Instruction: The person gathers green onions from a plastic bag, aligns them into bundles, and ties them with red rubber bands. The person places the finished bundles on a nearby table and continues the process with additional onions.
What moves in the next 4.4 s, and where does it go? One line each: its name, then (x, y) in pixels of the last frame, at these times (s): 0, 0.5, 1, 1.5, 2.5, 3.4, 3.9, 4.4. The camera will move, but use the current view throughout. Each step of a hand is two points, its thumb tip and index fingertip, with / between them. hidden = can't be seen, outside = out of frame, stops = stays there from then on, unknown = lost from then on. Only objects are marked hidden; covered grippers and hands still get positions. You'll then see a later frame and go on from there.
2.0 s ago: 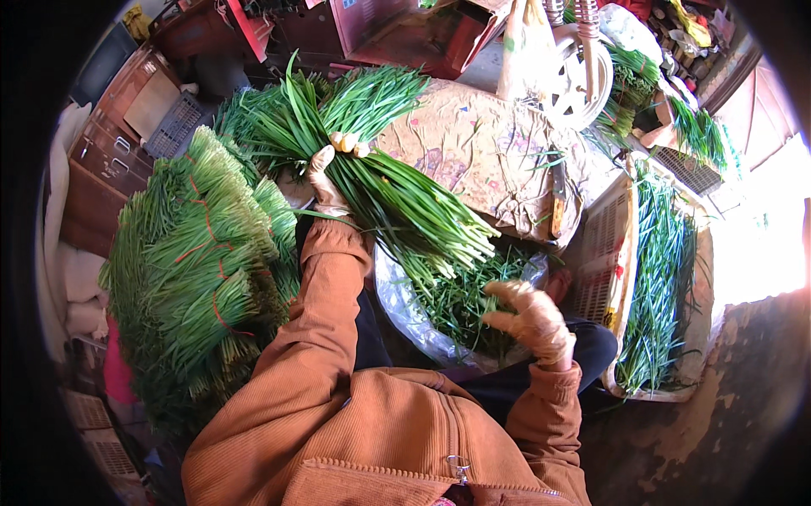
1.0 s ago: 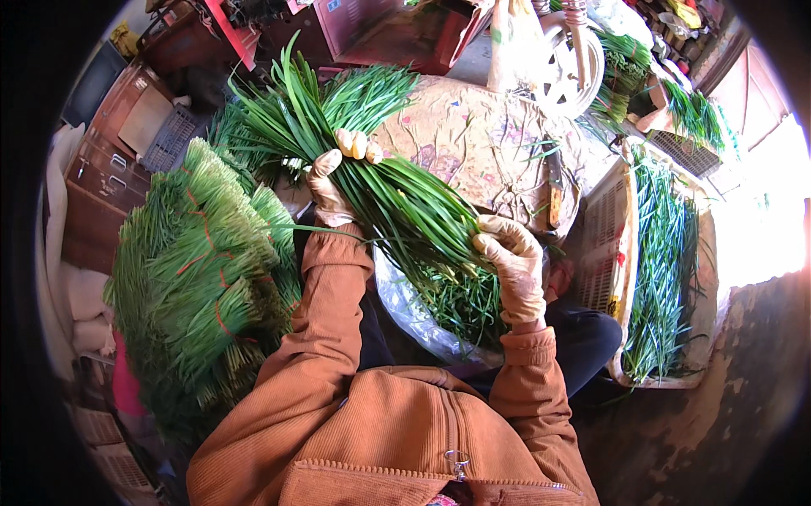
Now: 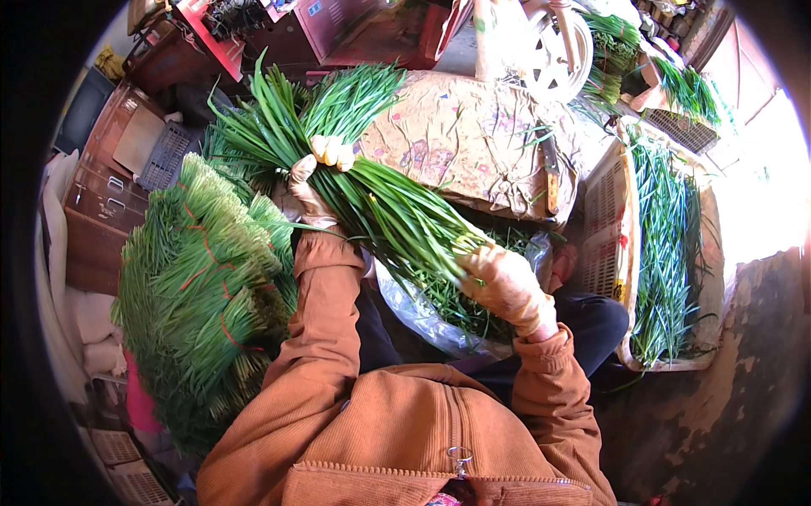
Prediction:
bunch of green onions: (355, 183) (335, 183) (350, 180) (326, 186) (362, 174) (526, 218) (468, 179) (467, 192)
left hand: (310, 166)/(314, 158) (290, 170)/(292, 165) (324, 177)/(331, 170) (256, 172)/(256, 167) (336, 146)/(347, 145) (381, 164)/(394, 159) (463, 250)/(472, 242) (443, 217)/(477, 230)
right hand: (464, 281)/(465, 268) (477, 226)/(482, 200) (464, 204)/(480, 178) (504, 264)/(511, 239) (485, 232)/(475, 189) (557, 209)/(512, 181) (495, 166)/(470, 168) (505, 205)/(483, 206)

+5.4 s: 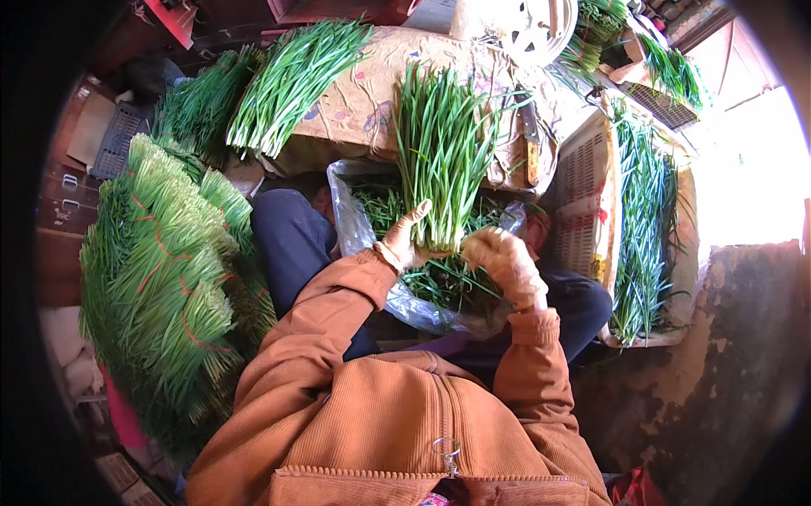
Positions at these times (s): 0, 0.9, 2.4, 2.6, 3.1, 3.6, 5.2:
left hand: (424, 200)/(452, 211) (437, 214)/(453, 214) stops
right hand: (465, 251)/(459, 248) (447, 216)/(465, 196) (459, 225)/(459, 212) (522, 205)/(516, 196) (492, 268)/(493, 246) (462, 222)/(477, 208) (456, 218)/(467, 206)

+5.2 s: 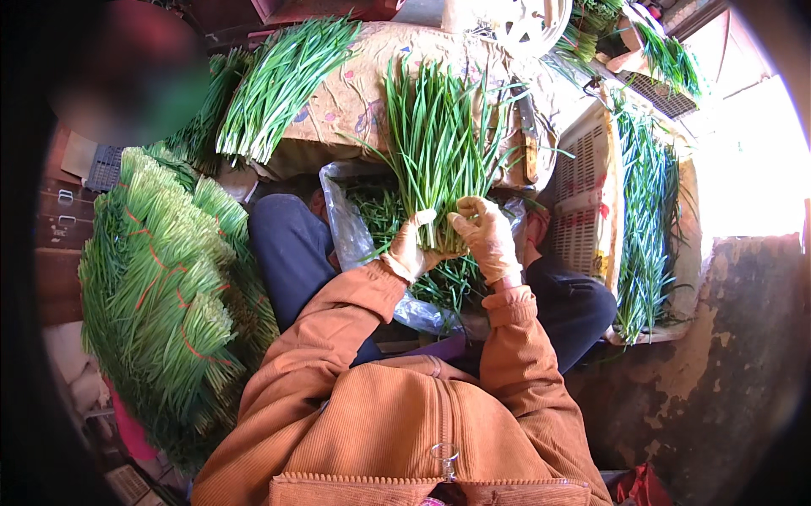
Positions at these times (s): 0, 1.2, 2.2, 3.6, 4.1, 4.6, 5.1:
left hand: (428, 210)/(453, 210) (431, 210)/(452, 210) (415, 203)/(441, 197) (415, 224)/(445, 208) (430, 240)/(447, 229) (430, 226)/(440, 217) (416, 232)/(432, 224)
right hand: (453, 219)/(463, 206) (478, 210)/(474, 213) (492, 275)/(492, 261) (458, 212)/(453, 196) (464, 201)/(463, 202) (493, 223)/(481, 223) (446, 233)/(435, 222)

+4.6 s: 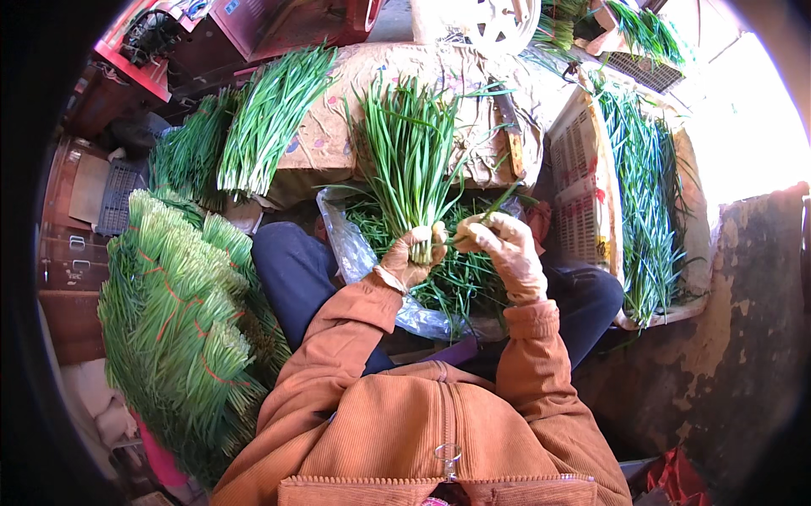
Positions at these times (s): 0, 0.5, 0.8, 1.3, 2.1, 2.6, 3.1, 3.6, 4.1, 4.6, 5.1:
bunch of green onions: (409, 167) (412, 166) (420, 142) (411, 89) (412, 175) (376, 213) (407, 192) (413, 183) (409, 184) stops
left hand: (425, 234)/(435, 224) (411, 241)/(426, 232) (404, 234)/(408, 217) (339, 105)/(348, 62) (353, 264)/(359, 210) (380, 209)/(407, 193) (420, 150)/(422, 151) (420, 254)/(418, 227) (408, 260)/(423, 242) (403, 264)/(418, 248) (403, 261)/(418, 249)
right hand: (480, 222)/(470, 224) (440, 239)/(431, 230) (413, 253)/(410, 233) (372, 130)/(337, 118) (421, 223)/(386, 211) (407, 267)/(375, 263) (413, 218)/(395, 220) (416, 198)/(403, 201) (461, 179)/(443, 186) (477, 170)/(470, 174) (483, 168)/(472, 175)

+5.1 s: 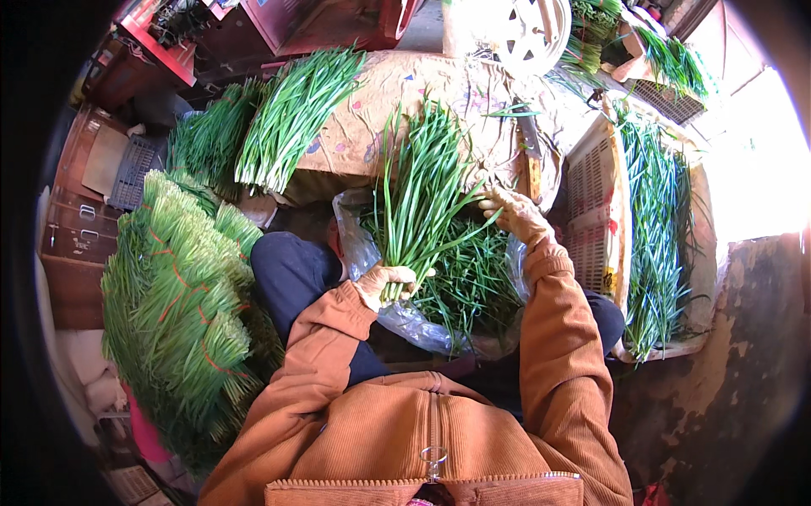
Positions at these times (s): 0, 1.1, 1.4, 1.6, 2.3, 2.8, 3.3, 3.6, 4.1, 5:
bunch of green onions: (422, 196) (421, 198) (426, 196) (427, 197) (320, 68) (343, 76) (393, 113) (381, 117) (383, 114) (377, 118)
left hand: (411, 276)/(427, 264) (424, 264)/(438, 259) (432, 275)/(434, 267) (422, 274)/(422, 252) (316, 122)/(331, 122) (343, 129)/(360, 127) (385, 161)/(395, 164) (377, 163)/(351, 171) (389, 175)/(346, 137) (577, 264)/(593, 228)
right hand: (500, 190)/(487, 195) (435, 269)/(441, 262) (444, 285)/(442, 274) (443, 299)/(438, 287) (426, 249)/(409, 229) (382, 142)/(380, 123) (417, 140)/(414, 141) (392, 142)/(398, 140) (383, 134)/(378, 127) (653, 346)/(658, 342)

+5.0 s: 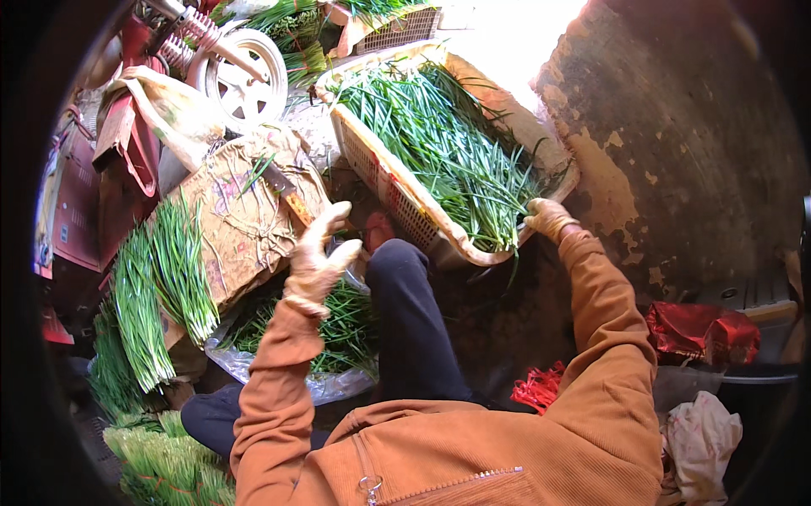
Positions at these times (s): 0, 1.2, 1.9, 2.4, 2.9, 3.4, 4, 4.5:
bunch of green onions: (488, 190) (496, 171) (515, 91) (243, 176) (174, 164) (205, 173) (272, 238) (280, 239)
left hand: (357, 246)/(346, 208) (486, 190)/(497, 200) (511, 229)/(513, 212) (243, 158)/(257, 144) (192, 179)/(176, 163) (213, 203)/(210, 186) (221, 257)/(226, 248) (209, 268)/(201, 247)
right hand: (526, 220)/(530, 212) (500, 222)/(505, 195) (546, 136)/(533, 118) (325, 235)/(305, 183) (202, 250)/(200, 197) (227, 240)/(223, 220) (275, 258)/(264, 262) (287, 241)/(258, 248)

